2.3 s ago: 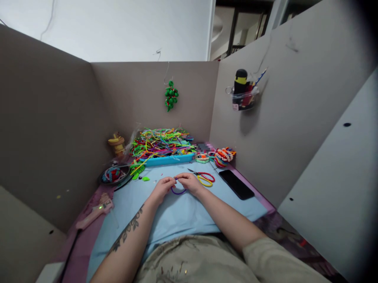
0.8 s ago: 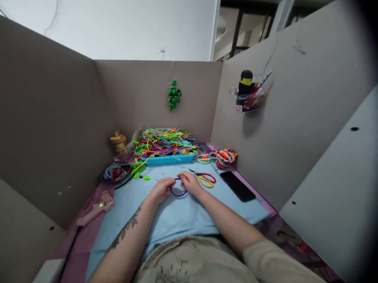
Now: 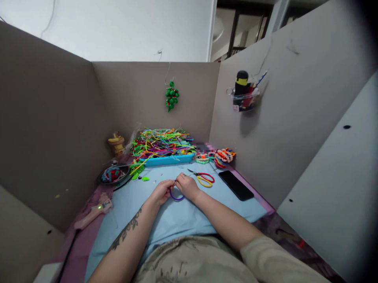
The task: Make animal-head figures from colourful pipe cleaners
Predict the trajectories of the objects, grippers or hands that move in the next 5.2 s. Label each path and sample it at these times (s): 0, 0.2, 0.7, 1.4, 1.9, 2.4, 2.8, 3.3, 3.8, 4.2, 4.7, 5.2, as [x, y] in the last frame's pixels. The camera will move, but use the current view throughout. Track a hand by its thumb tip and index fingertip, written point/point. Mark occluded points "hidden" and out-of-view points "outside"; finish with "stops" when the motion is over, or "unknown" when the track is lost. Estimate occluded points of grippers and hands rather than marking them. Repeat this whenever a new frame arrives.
purple pipe cleaner ring: [177, 193] [177, 191] [179, 190] [180, 189] [177, 186] [177, 189] [175, 190] [175, 191] [175, 192] [175, 188] [174, 183] [177, 180]
left hand: [175, 183]/[173, 186] [175, 182]/[173, 186] [177, 181]/[176, 185] [177, 182]/[175, 186] [173, 178]/[173, 183] [174, 179]/[173, 185] [172, 180]/[172, 184] [174, 183]/[174, 183] [172, 183]/[172, 184] [173, 180]/[171, 175] [171, 178]/[170, 183] [172, 177]/[173, 181]
right hand: [177, 182]/[177, 183] [177, 181]/[176, 182] [177, 180]/[178, 184] [180, 185]/[181, 185] [180, 177]/[180, 179] [177, 180]/[178, 181] [176, 181]/[177, 183] [176, 182]/[177, 183] [176, 182]/[177, 184] [177, 179]/[178, 181] [184, 169]/[181, 173] [180, 174]/[182, 179]

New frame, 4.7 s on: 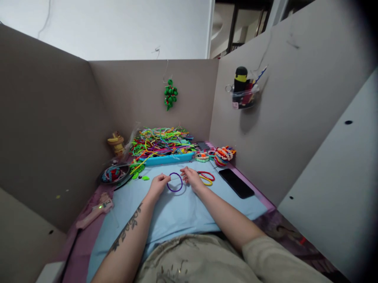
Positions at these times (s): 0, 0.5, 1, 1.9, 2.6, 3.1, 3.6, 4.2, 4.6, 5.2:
purple pipe cleaner ring: [174, 182] [176, 179] [174, 182] [177, 175] [176, 172] [175, 173] [176, 176] [175, 172] [175, 174] [178, 180]
right hand: [184, 168]/[180, 172] [180, 173]/[181, 178] [178, 176]/[180, 181] [182, 172]/[182, 175] [181, 173]/[184, 175] [178, 178]/[178, 179] [182, 173]/[183, 176] [179, 176]/[181, 178] [179, 177]/[180, 178] [180, 174]/[180, 175]

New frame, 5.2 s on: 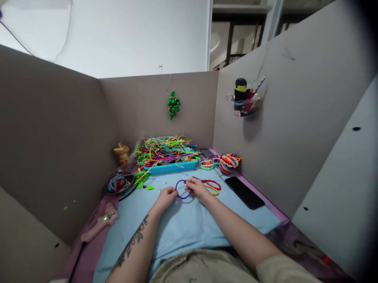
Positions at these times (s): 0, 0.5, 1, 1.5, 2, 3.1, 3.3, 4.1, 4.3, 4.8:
purple pipe cleaner ring: [183, 189] [181, 198] [179, 192] [179, 191] [180, 195] [177, 188] [177, 191] [178, 190] [176, 187] [178, 196]
left hand: [178, 192]/[176, 196] [178, 190]/[177, 192] [175, 186]/[175, 189] [174, 186]/[173, 190] [175, 186]/[175, 185] [172, 183]/[172, 187] [173, 185]/[172, 191] [175, 186]/[175, 189] [173, 185]/[173, 187] [177, 188]/[177, 187]
right hand: [185, 182]/[185, 184] [182, 191]/[178, 187] [184, 188]/[182, 185] [183, 188]/[182, 185] [183, 189]/[180, 187] [183, 188]/[185, 192] [183, 190]/[186, 193] [186, 181]/[185, 187] [184, 185]/[184, 188] [185, 192]/[185, 194]

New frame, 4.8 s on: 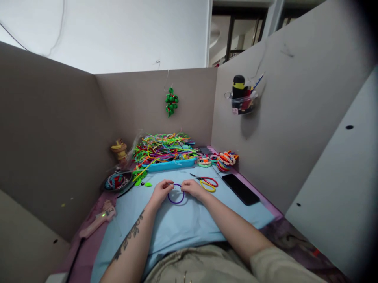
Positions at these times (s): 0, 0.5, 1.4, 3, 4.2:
left hand: [175, 185]/[174, 184] [174, 188]/[175, 189] [178, 189]/[176, 194] [173, 189]/[174, 188] [161, 177]/[165, 179]
right hand: [182, 189]/[182, 191] [182, 188]/[182, 190] [180, 188]/[178, 187] [182, 157]/[179, 156] [176, 183]/[171, 181]

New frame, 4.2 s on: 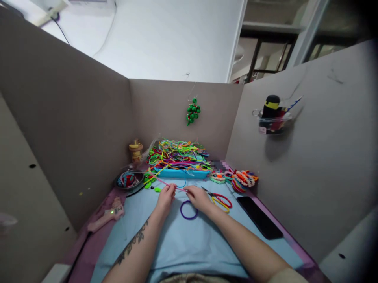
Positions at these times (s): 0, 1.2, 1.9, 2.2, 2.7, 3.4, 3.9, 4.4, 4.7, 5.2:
pink pipe cleaner: [167, 184] [185, 185] [189, 190] [189, 202] [187, 220] [182, 227] [185, 236] [195, 191] [199, 188] [197, 190]
left hand: [175, 183]/[176, 185] [163, 181]/[162, 178] [170, 183]/[170, 181] [177, 185]/[177, 184] [185, 190]/[185, 192] [189, 195]/[188, 198] [192, 200]/[188, 204] [186, 190]/[187, 186] [191, 200]/[192, 192] [190, 198]/[190, 198]
right hand: [188, 192]/[183, 189] [211, 182]/[211, 180] [210, 184]/[210, 179] [205, 185]/[202, 185] [189, 196]/[189, 198] [190, 196]/[189, 194] [192, 197]/[189, 197] [210, 183]/[208, 184] [215, 181]/[213, 182] [214, 182]/[212, 184]

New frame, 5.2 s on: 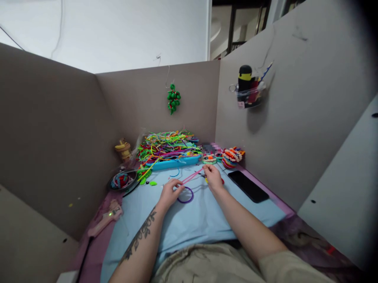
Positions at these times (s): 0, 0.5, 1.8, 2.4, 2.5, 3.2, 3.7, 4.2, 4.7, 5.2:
pink pipe cleaner: [189, 178] [189, 178] [190, 180] [189, 179] [189, 179] [188, 182] [162, 178] [161, 172] [171, 173] [174, 173]
red and yellow scissors: [209, 179] [209, 179] [209, 179] [209, 179] [209, 179] [209, 179] [209, 179] [210, 181] [204, 171] [188, 195]
left hand: [183, 186]/[184, 186] [182, 185]/[182, 186] [185, 187]/[185, 188] [182, 185]/[179, 186] [182, 185]/[179, 186] [187, 192]/[185, 179] [163, 175]/[166, 176] [163, 174]/[168, 175] [173, 176]/[176, 179] [175, 178]/[178, 183]
right hand: [204, 166]/[203, 168] [203, 167]/[202, 169] [203, 167]/[202, 169] [203, 167]/[202, 169] [204, 167]/[202, 169] [196, 174]/[198, 174] [194, 176]/[193, 176] [211, 181]/[213, 176] [204, 170]/[204, 172] [196, 188]/[187, 194]

